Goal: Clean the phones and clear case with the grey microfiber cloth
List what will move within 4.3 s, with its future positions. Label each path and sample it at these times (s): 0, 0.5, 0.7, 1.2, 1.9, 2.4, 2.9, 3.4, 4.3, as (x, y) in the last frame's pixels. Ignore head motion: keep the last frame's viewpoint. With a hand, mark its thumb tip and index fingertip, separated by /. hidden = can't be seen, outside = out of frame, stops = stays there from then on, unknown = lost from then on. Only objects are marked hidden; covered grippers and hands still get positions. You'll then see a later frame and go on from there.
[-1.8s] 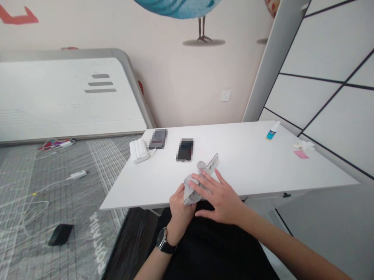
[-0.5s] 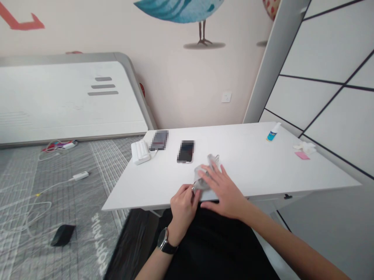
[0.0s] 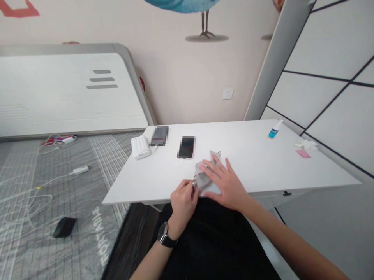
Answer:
grey microfiber cloth: (206, 176) (215, 164) (212, 168) (196, 181) (204, 178) (200, 179) (203, 172) (202, 175) (212, 164)
right hand: (202, 197)/(200, 168) (209, 178)/(212, 153) (202, 196)/(204, 166) (199, 199)/(197, 170) (199, 195)/(197, 174) (207, 194)/(202, 175) (212, 186)/(206, 174) (210, 185)/(203, 172) (212, 188)/(207, 172)

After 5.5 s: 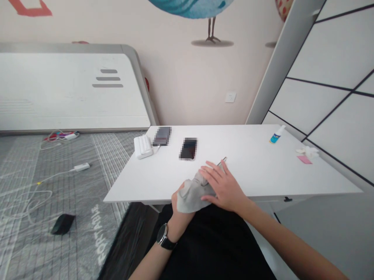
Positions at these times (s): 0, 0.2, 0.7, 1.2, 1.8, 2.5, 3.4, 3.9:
grey microfiber cloth: (193, 194) (199, 189) (215, 177) (212, 175) (193, 195) (190, 189) (211, 172) (193, 187)
slim silver phone: (214, 171) (212, 173) (208, 177) (206, 179) (213, 172) (210, 169) (207, 175) (214, 169)
left hand: (196, 191)/(197, 192) (195, 193)/(198, 193) (196, 190)/(201, 189) (200, 188)/(202, 185) (200, 190)/(197, 194) (199, 188)/(196, 194) (199, 187)/(199, 189) (201, 187)/(201, 193)
right hand: (200, 201)/(199, 172) (208, 182)/(203, 169) (221, 161)/(217, 160) (213, 166)/(209, 164) (198, 201)/(197, 173) (193, 194)/(192, 174) (204, 170)/(201, 164) (200, 177)/(194, 175)

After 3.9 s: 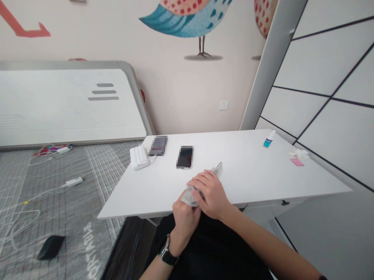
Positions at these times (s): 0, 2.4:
grey microfiber cloth: (191, 195) (190, 178)
slim silver phone: (211, 176) (202, 178)
left hand: (199, 195)/(199, 201) (211, 181)/(214, 173)
right hand: (197, 185)/(192, 183) (198, 172)/(192, 171)

